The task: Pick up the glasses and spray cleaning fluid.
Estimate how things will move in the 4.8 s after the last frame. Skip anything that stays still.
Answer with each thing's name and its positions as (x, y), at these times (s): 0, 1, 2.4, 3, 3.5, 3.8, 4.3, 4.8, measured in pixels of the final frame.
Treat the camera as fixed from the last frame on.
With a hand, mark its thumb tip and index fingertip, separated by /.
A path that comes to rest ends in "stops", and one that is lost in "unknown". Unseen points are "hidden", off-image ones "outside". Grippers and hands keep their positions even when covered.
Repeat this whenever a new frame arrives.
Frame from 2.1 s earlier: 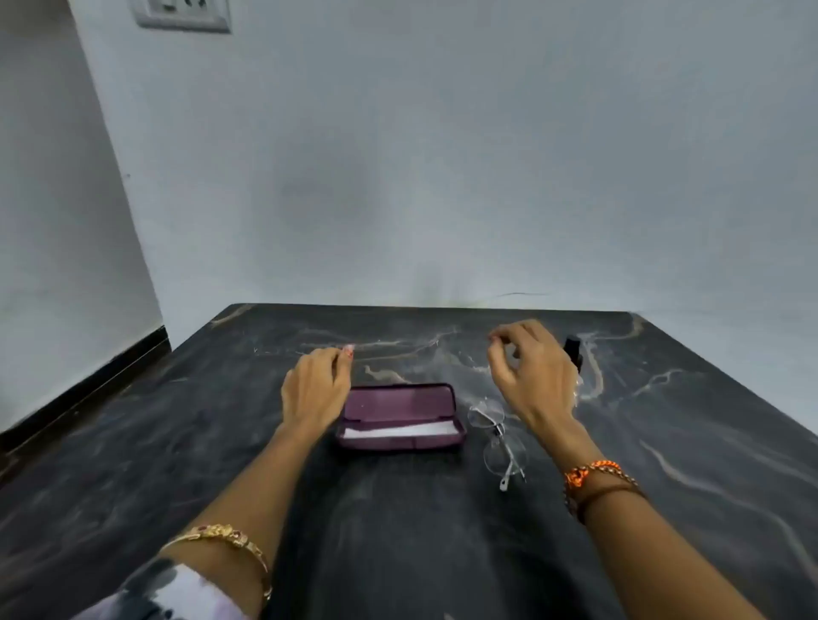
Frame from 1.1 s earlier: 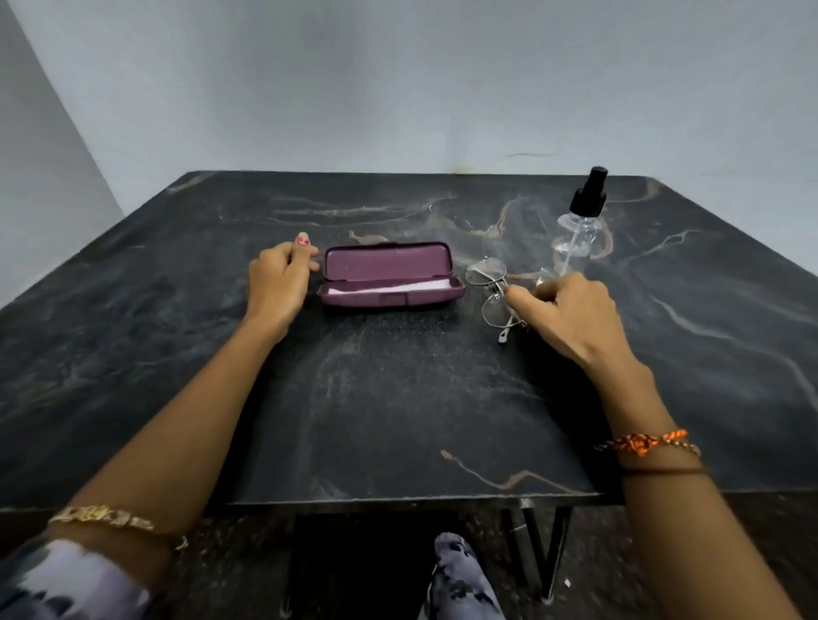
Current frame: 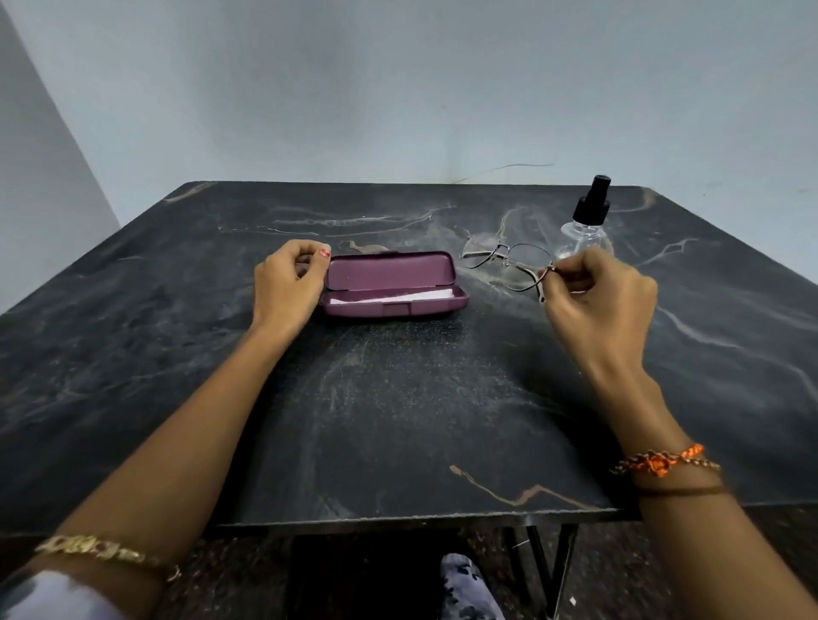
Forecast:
wire-frame glasses: (505, 261) (402, 213) (434, 212) (465, 180) (501, 157) (478, 129) (513, 166) (522, 190)
clear spray bottle with black nozzle: (585, 238) (585, 238) (585, 238) (585, 238) (585, 238) (585, 238) (585, 238) (542, 237)
left hand: (323, 245)/(324, 245) (326, 210)/(345, 191) (356, 207)/(362, 197) (391, 184)/(407, 163) (427, 151)/(436, 126) (420, 149)/(425, 126) (451, 165)/(458, 141) (461, 179)/(468, 165)
right hand: (553, 270)/(547, 272) (461, 218)/(476, 210) (514, 198)/(517, 184) (539, 201)/(560, 135) (548, 209)/(616, 113) (559, 213)/(600, 152) (545, 235)/(598, 162) (516, 242)/(546, 166)

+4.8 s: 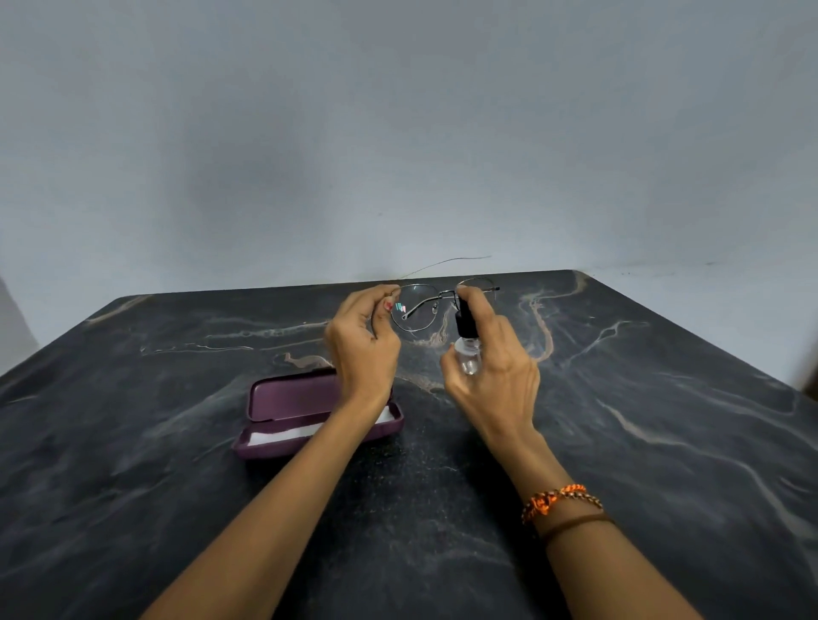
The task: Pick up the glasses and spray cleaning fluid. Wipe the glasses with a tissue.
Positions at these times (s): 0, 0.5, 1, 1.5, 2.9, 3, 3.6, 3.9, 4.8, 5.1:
wire-frame glasses: (446, 302) (452, 304) (449, 302) (449, 301) (447, 300) (441, 297) (436, 293) (429, 299) (266, 288) (265, 301)
clear spray bottle with black nozzle: (469, 352) (459, 357) (470, 351) (475, 348) (496, 346) (509, 346) (521, 344) (520, 360) stops
left hand: (384, 296)/(391, 281) (391, 295)/(393, 281) (388, 295)/(391, 279) (388, 295)/(388, 278) (384, 297)/(389, 280) (377, 295)/(381, 279) (370, 295)/(375, 279) (362, 303)/(368, 286) (185, 303)/(179, 277) (186, 316)/(183, 292)
right hand: (448, 352)/(462, 283) (442, 360)/(449, 288) (450, 352)/(469, 283) (455, 344)/(472, 272) (475, 340)/(506, 274) (490, 339)/(521, 274) (495, 331)/(559, 274) (491, 339)/(553, 286) (385, 364)/(390, 338) (355, 388)/(365, 391)

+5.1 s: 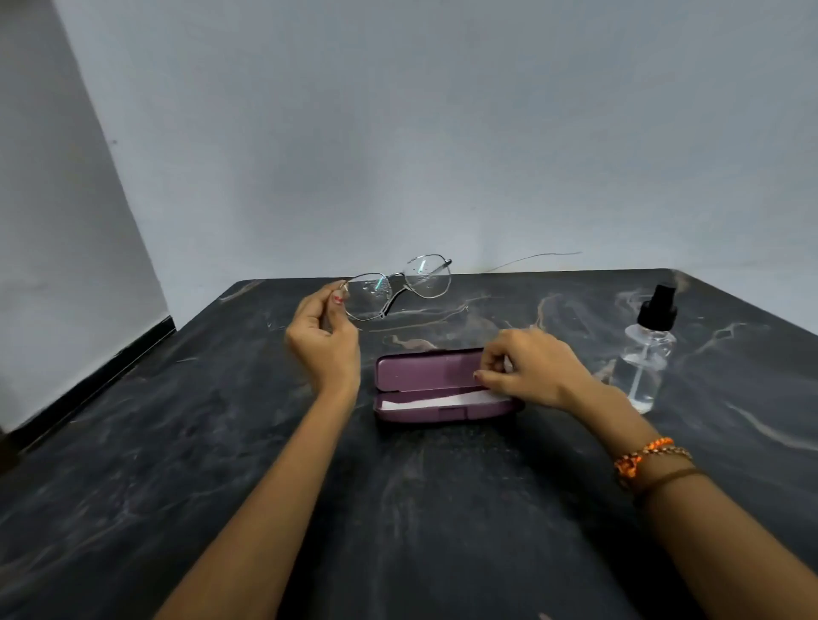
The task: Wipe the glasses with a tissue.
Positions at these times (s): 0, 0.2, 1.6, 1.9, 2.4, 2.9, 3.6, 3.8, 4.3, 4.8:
wire-frame glasses: (397, 284) (409, 289) (415, 293) (438, 294) (459, 295) (490, 307) (489, 314) (491, 314) (490, 318) (512, 322)
white tissue: (444, 401) (444, 401) (477, 337) (504, 307) (508, 300) (532, 301) (529, 304) (532, 305) (531, 309) (556, 303)
left hand: (333, 294)/(332, 273) (345, 296)/(347, 279) (351, 297)/(354, 277) (370, 297)/(376, 277) (394, 301)/(398, 283) (422, 310)/(430, 290) (417, 311)/(427, 288) (419, 310)/(429, 288) (419, 312)/(431, 295) (438, 315)/(450, 296)
right hand: (474, 369)/(481, 373) (472, 387)/(497, 388) (509, 306)/(493, 317) (528, 292)/(505, 293) (526, 302)/(514, 288) (525, 296)/(530, 291) (523, 300)/(514, 293) (525, 299)/(523, 296) (512, 305)/(518, 296) (544, 284)/(542, 292)

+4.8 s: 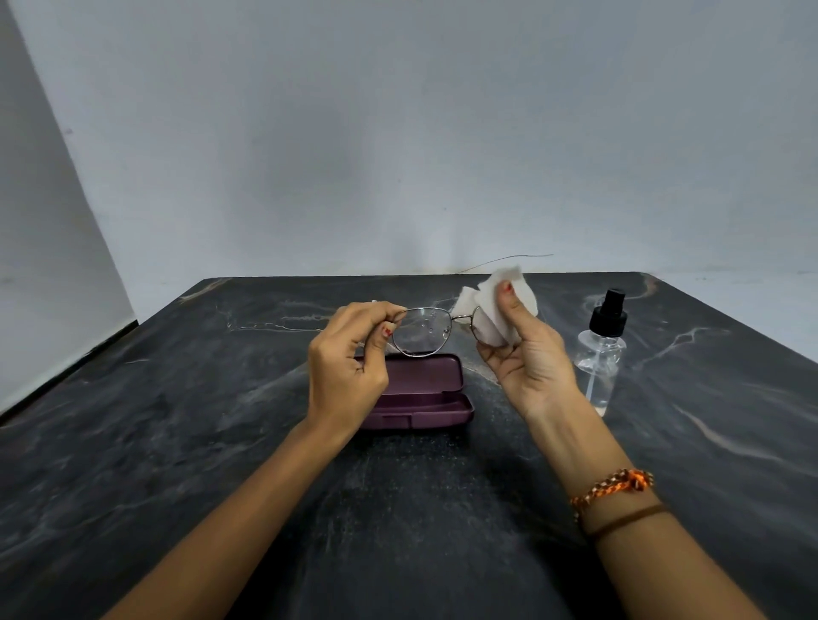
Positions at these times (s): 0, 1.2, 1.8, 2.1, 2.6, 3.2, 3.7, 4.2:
wire-frame glasses: (460, 326) (458, 320) (433, 314) (443, 312) (442, 313) (456, 318) (452, 310) (460, 317)
white tissue: (497, 308) (506, 308) (479, 324) (497, 313) (487, 317) (497, 309) (512, 308) (500, 308)
left hand: (385, 318)/(398, 299) (386, 320)/(397, 298) (356, 303)/(371, 281) (367, 312)/(380, 287) (368, 306)/(381, 283) (386, 320)/(395, 294) (380, 310)/(385, 280) (391, 319)/(395, 290)
right hand: (496, 288)/(495, 296) (500, 293)/(500, 295) (468, 319)/(463, 310) (492, 296)/(495, 292) (476, 308)/(468, 297) (485, 293)/(493, 286) (503, 285)/(503, 282) (486, 292)/(490, 281)

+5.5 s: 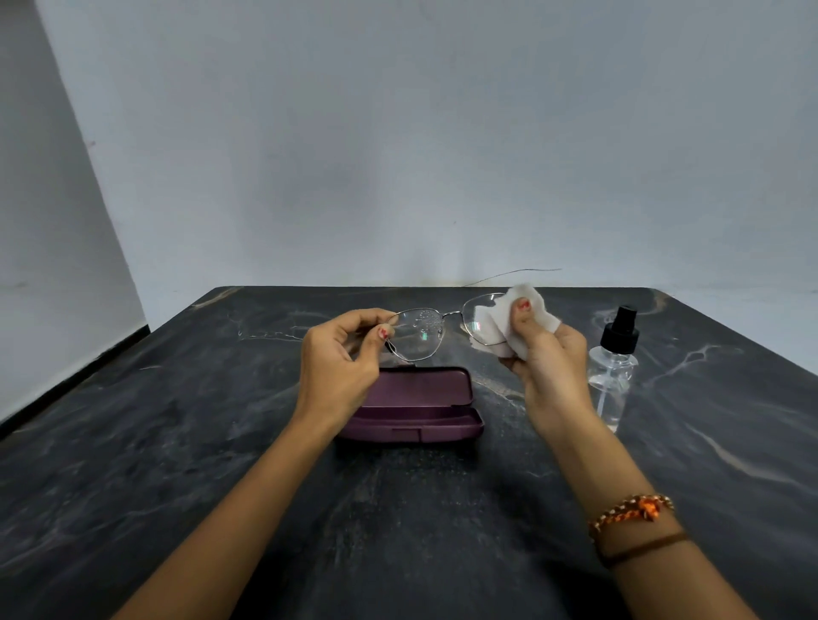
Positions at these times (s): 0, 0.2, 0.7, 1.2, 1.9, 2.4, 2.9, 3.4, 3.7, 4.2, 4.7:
wire-frame glasses: (452, 323) (430, 300) (449, 305) (463, 315) (472, 329) (485, 332) (485, 328) (487, 329) (482, 320) (477, 323) (489, 332)
white tissue: (515, 321) (515, 321) (456, 344) (453, 347) (444, 347) (463, 340) (463, 349) (452, 350) (471, 342) (452, 356) (459, 357)
left hand: (388, 325)/(399, 313) (367, 313)/(376, 302) (388, 330)/(394, 312) (404, 337)/(414, 317) (390, 335)/(408, 310) (408, 340)/(423, 316) (404, 334)/(416, 311) (404, 337)/(420, 315) (409, 337)/(421, 313) (397, 329)/(409, 304) (409, 344)/(423, 323)
right hand: (515, 295)/(505, 304) (532, 298)/(523, 301) (480, 323)/(457, 319) (446, 330)/(437, 317) (427, 342)/(430, 332) (445, 330)/(448, 325) (452, 342)/(453, 332) (429, 351)/(430, 344) (454, 332)/(455, 330) (437, 353)/(440, 358) (436, 351)/(437, 341)

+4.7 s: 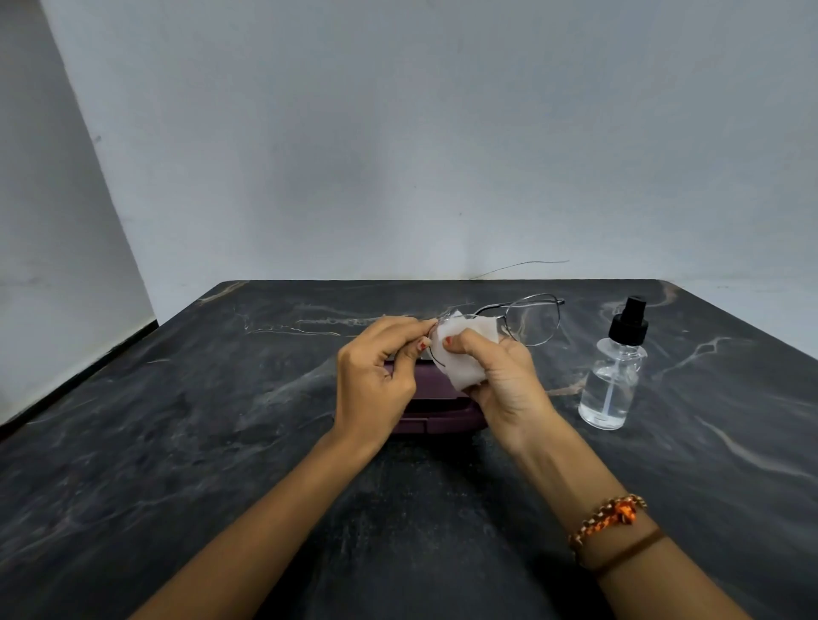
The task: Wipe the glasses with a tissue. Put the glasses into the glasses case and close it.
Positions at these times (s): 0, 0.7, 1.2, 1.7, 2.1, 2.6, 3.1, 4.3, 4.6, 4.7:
wire-frame glasses: (495, 323) (492, 322) (506, 335) (495, 323) (511, 328) (475, 312) (427, 292) (441, 314) (449, 319) (447, 320)
white tissue: (464, 349) (458, 348) (469, 346) (480, 345) (472, 344) (464, 353) (520, 344) (524, 405) stops
left hand: (414, 336)/(428, 315) (403, 330)/(419, 306) (418, 340)/(432, 321) (411, 330)/(425, 307) (420, 342)/(435, 323) (396, 320)/(409, 290) (358, 308)/(363, 282) (364, 312)/(377, 291) (370, 314)/(384, 293) (370, 314)/(384, 293)
right hand: (441, 343)/(443, 333) (440, 336)/(438, 328) (442, 329)/(452, 318) (461, 324)/(468, 316) (443, 331)/(454, 319) (441, 345)/(449, 347) (521, 325)/(515, 316) (531, 291)/(510, 292) (525, 290)/(504, 295) (521, 289)/(501, 294)

